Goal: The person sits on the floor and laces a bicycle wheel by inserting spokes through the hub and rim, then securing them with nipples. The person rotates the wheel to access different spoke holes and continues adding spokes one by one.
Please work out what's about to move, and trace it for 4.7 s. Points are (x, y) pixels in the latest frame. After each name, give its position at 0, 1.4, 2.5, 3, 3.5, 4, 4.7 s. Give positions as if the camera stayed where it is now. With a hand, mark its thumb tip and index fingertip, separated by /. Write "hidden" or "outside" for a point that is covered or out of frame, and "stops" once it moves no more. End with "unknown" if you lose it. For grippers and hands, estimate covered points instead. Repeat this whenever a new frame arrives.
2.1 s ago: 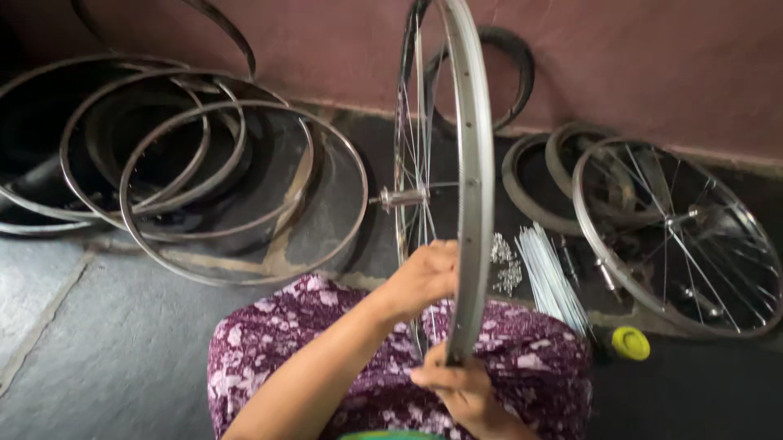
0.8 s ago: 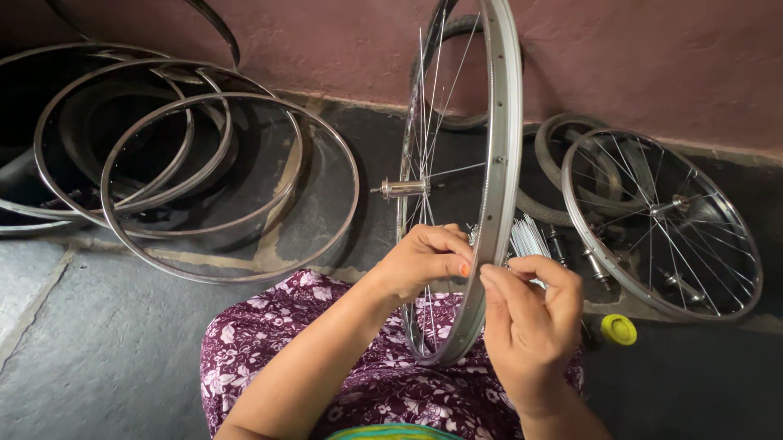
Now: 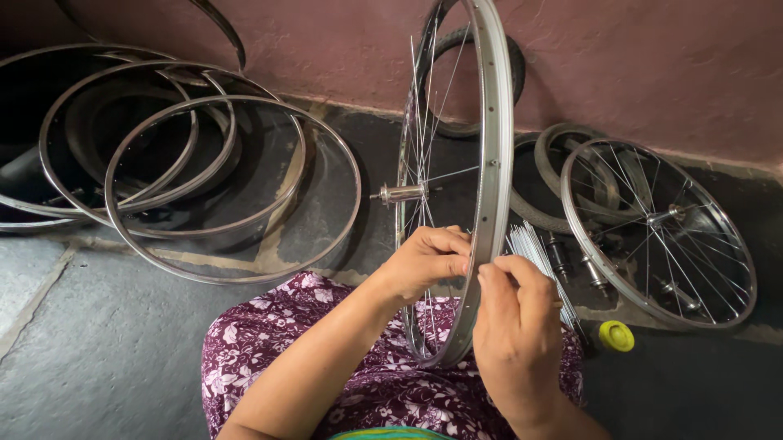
partly laced bicycle wheel: (455, 181) (449, 181) (443, 182) (443, 183) (441, 181) stops
left hand: (472, 269)/(481, 258) (461, 265)/(475, 253) (458, 262)/(471, 258) (459, 260)/(475, 260) (454, 259)/(474, 256) (450, 252)/(459, 246) (446, 238)/(463, 237)
right hand: (484, 278)/(486, 261) (473, 280)/(469, 269) (429, 353)/(459, 331) (429, 352)/(453, 331) (425, 350)/(447, 328) (423, 348)/(440, 325) (419, 347)/(440, 321)

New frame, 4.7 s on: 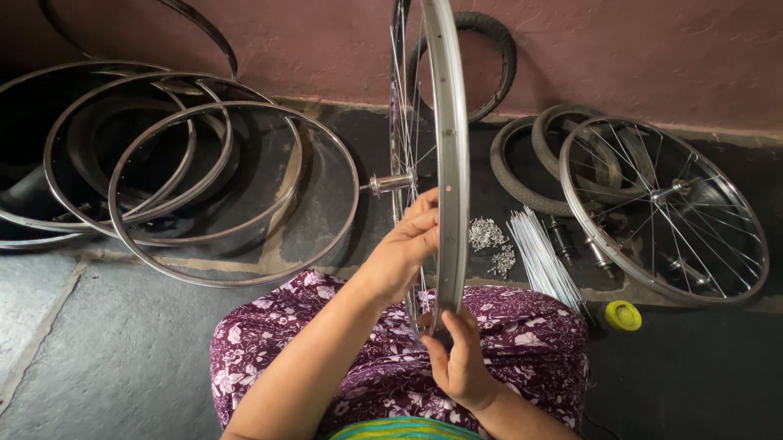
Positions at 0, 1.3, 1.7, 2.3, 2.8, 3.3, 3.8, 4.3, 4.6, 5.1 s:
partly laced bicycle wheel: (431, 167) (391, 155) (391, 156) (389, 159) (385, 165) (386, 165) (389, 164) (388, 163) (390, 164) (406, 159)
thin metal spoke: hidden hidden hidden hidden (438, 109) (438, 103) (480, 107) (388, 146) (389, 147) (395, 140)
left hand: (442, 227)/(459, 226) (331, 238)/(347, 179) (323, 247)/(344, 184) (318, 263)/(338, 198) (315, 269)/(334, 202) (317, 265)/(337, 200) (320, 264)/(340, 200) (330, 264)/(346, 204) (330, 264)/(349, 206) (344, 268)/(365, 214)

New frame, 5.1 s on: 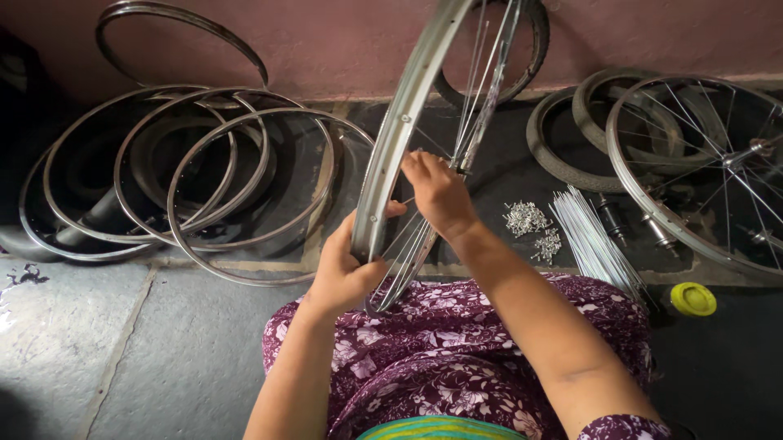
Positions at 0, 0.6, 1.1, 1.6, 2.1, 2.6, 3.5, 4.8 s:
partly laced bicycle wheel: (431, 149) (429, 147) (424, 134) (435, 142) (416, 154) (416, 159) (453, 159) (453, 150)
thin metal spoke: (421, 131) (427, 123) (431, 125) (445, 142) hidden hidden hidden hidden
left hand: (377, 263)/(393, 209) (375, 262)/(392, 208) (405, 272)/(399, 236) (436, 160)/(440, 125) (399, 191)/(412, 141) (398, 203)/(417, 149) (506, 233)/(495, 217) (481, 220)/(485, 237)
right hand: (411, 167)/(401, 153) (427, 140)/(424, 131) (433, 133)/(430, 127) (438, 151)/(429, 142) (541, 223)/(536, 220) (534, 263)/(534, 267) (470, 336)/(470, 331) (467, 334)/(465, 328)

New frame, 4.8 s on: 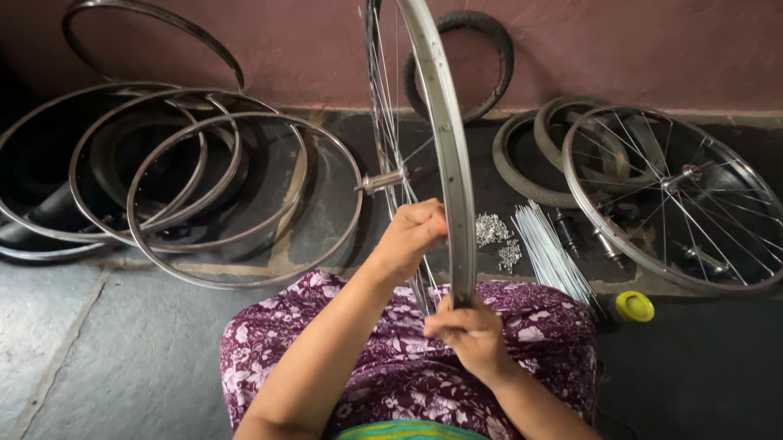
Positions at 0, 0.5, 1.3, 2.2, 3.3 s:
partly laced bicycle wheel: (422, 159) (425, 168) (426, 162) (411, 162) (367, 186)
left hand: (446, 226)/(450, 243) (449, 241)/(447, 256) (443, 227)/(446, 244) (428, 223)/(433, 215) (256, 334)/(262, 297)
right hand: (430, 338)/(429, 333) (422, 346)/(420, 340) (419, 335)/(417, 332) (413, 337)/(410, 331) (467, 245)/(463, 241)

